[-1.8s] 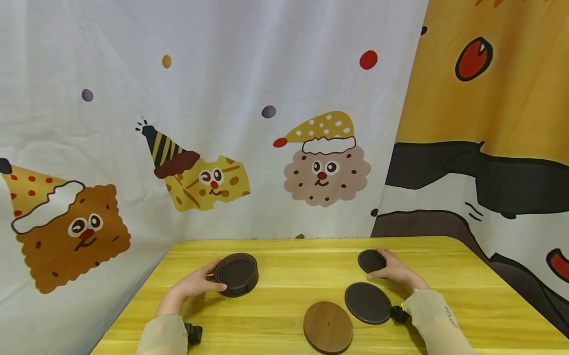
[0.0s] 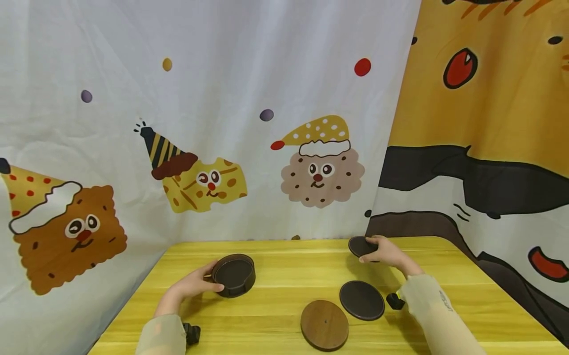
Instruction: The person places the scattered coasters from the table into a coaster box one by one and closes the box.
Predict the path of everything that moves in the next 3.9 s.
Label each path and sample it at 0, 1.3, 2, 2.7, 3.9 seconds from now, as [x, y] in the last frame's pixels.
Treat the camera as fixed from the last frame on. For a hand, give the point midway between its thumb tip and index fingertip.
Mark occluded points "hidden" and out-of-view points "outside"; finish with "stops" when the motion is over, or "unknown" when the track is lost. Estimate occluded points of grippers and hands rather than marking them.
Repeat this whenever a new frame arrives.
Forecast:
dark round coaster: [364, 247] [331, 237] [292, 246] [268, 246] [229, 266]
right hand: [366, 248] [332, 239] [292, 249] [268, 249] [230, 268]

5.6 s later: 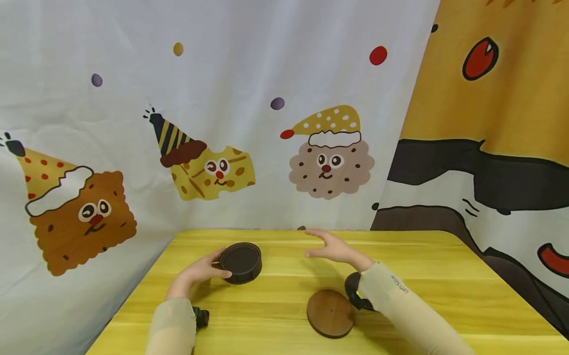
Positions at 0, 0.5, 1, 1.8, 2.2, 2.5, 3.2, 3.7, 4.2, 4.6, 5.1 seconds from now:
dark round coaster: [357, 288] [357, 288] [372, 295] [369, 292] [365, 277] [362, 266] [338, 255] [316, 255] [290, 245] [268, 246] [247, 251]
right hand: [306, 243] [356, 267] [364, 291] [362, 289] [358, 274] [352, 267] [334, 258] [313, 257] [287, 247] [266, 249] [245, 255]

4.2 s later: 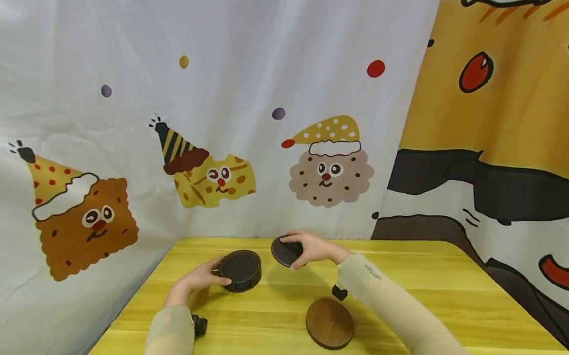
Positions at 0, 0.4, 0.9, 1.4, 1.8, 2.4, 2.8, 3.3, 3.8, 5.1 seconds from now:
dark round coaster: [288, 251] [267, 253] [246, 257] [238, 261] [236, 265] stops
right hand: [287, 255] [266, 256] [245, 262] [235, 265] [234, 269] [238, 267] [243, 267] [247, 264] [286, 275] [329, 328]

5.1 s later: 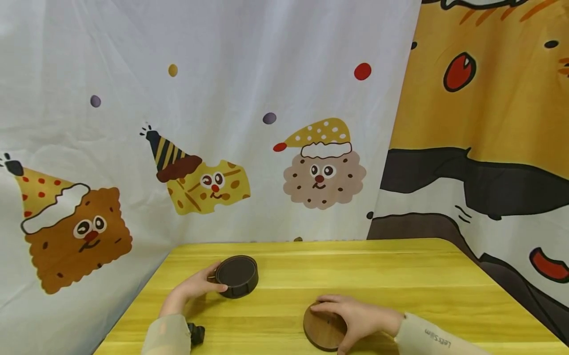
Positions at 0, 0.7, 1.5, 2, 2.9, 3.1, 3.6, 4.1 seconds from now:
round wooden lid: [326, 326] [323, 314] [317, 274] [309, 273] [265, 263] [254, 258] [238, 257] [232, 263]
right hand: [326, 330] [323, 319] [319, 281] [311, 279] [267, 269] [257, 265] [238, 263] [232, 268]

